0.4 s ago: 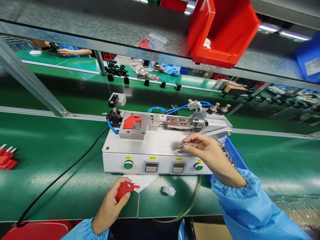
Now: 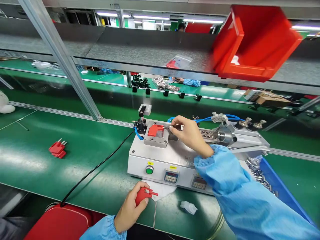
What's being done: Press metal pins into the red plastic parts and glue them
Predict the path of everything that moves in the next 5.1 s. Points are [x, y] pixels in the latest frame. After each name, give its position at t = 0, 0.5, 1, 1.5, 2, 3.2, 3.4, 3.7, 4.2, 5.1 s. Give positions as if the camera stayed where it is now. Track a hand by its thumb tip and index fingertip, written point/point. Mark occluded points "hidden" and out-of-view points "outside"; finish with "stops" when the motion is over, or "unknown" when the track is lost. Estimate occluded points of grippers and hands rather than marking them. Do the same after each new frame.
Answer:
red plastic part: [144, 195] [144, 195] [144, 193] [142, 191] [160, 127] [154, 132] stops
red plastic part: [155, 129] [155, 129] [154, 130] [185, 149] [197, 162] [197, 162] [197, 162] [200, 165] [185, 223] [186, 239]
left hand: [145, 198]/[148, 188] [145, 198]/[149, 189] [146, 196]/[148, 187] [144, 190]/[146, 181] [156, 126]/[157, 126] [149, 169]/[148, 170] [167, 174]/[168, 172] [192, 170]/[204, 162] [180, 233]/[194, 211] [180, 227]/[188, 236]
right hand: [173, 128]/[173, 128] [170, 126]/[165, 129] [161, 128]/[158, 129] [190, 143]/[188, 145] [229, 188]/[223, 180] [222, 188]/[223, 185] [224, 201]/[224, 192] [223, 218]/[218, 215] [190, 227]/[191, 211] [185, 225]/outside

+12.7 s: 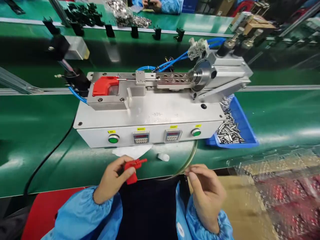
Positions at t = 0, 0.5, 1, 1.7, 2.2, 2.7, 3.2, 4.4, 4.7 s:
red plastic part: [133, 169] [142, 165] [144, 165] [144, 164] [142, 164] [144, 164] [143, 163] [143, 164] [143, 169]
small white glue bottle: [163, 157] [172, 162] [167, 164] [169, 166] [168, 166] [169, 167] [170, 167] [174, 162] [171, 161]
left hand: [136, 164]/[134, 166] [144, 163]/[144, 164] [146, 163]/[145, 162] [146, 162]/[145, 162] [145, 163]/[144, 162] [145, 162]/[144, 162] [145, 162]/[145, 162] [144, 162]/[144, 163] [145, 166]/[144, 167]
right hand: [188, 169]/[188, 167] [169, 165]/[169, 160] [164, 164]/[163, 163] [165, 166]/[164, 165] [163, 164]/[163, 163] [165, 165]/[164, 164] [165, 164]/[164, 163] [171, 162]/[169, 158] [168, 164]/[169, 157]

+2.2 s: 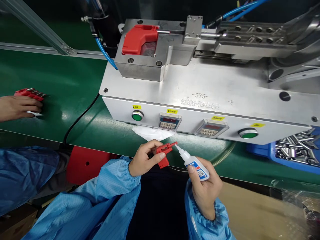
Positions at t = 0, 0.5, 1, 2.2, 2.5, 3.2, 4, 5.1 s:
red plastic part: [163, 153] [165, 153] [164, 153] [163, 154] [162, 158] [152, 156] [145, 153] [149, 156]
small white glue bottle: [195, 166] [196, 168] [197, 168] [202, 163] [199, 161] [200, 151] stops
white tissue: [153, 134] [153, 134] [153, 134] [153, 134] [153, 134] [153, 134] [171, 141] [161, 137]
left hand: [167, 153]/[165, 151] [167, 153]/[165, 152] [167, 153]/[166, 152] [166, 152]/[165, 152] [166, 156]/[163, 155] [153, 152]/[153, 153] [144, 148]/[145, 148] [148, 151]/[150, 151]
right hand: [188, 161]/[187, 159] [190, 163]/[189, 161] [190, 163]/[189, 161] [199, 163]/[196, 156] [195, 163]/[198, 156] [208, 165]/[210, 155] [173, 152]/[176, 140] [169, 149]/[174, 134]

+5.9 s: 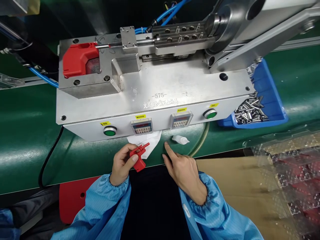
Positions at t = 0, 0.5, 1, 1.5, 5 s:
right hand: [164, 153]/[164, 142] [169, 153]/[167, 144] [170, 151]/[166, 145] [171, 152]/[167, 148] unknown

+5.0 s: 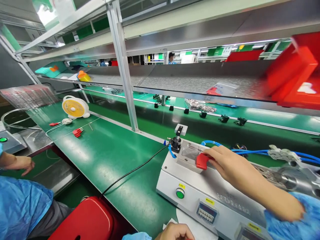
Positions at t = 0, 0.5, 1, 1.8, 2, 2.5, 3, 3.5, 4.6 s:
red plastic part: hidden [219, 188] [221, 194] stops
red plastic part: hidden outside [190, 150] [193, 151] [192, 152] [191, 152] [192, 153] [185, 155] [185, 155]

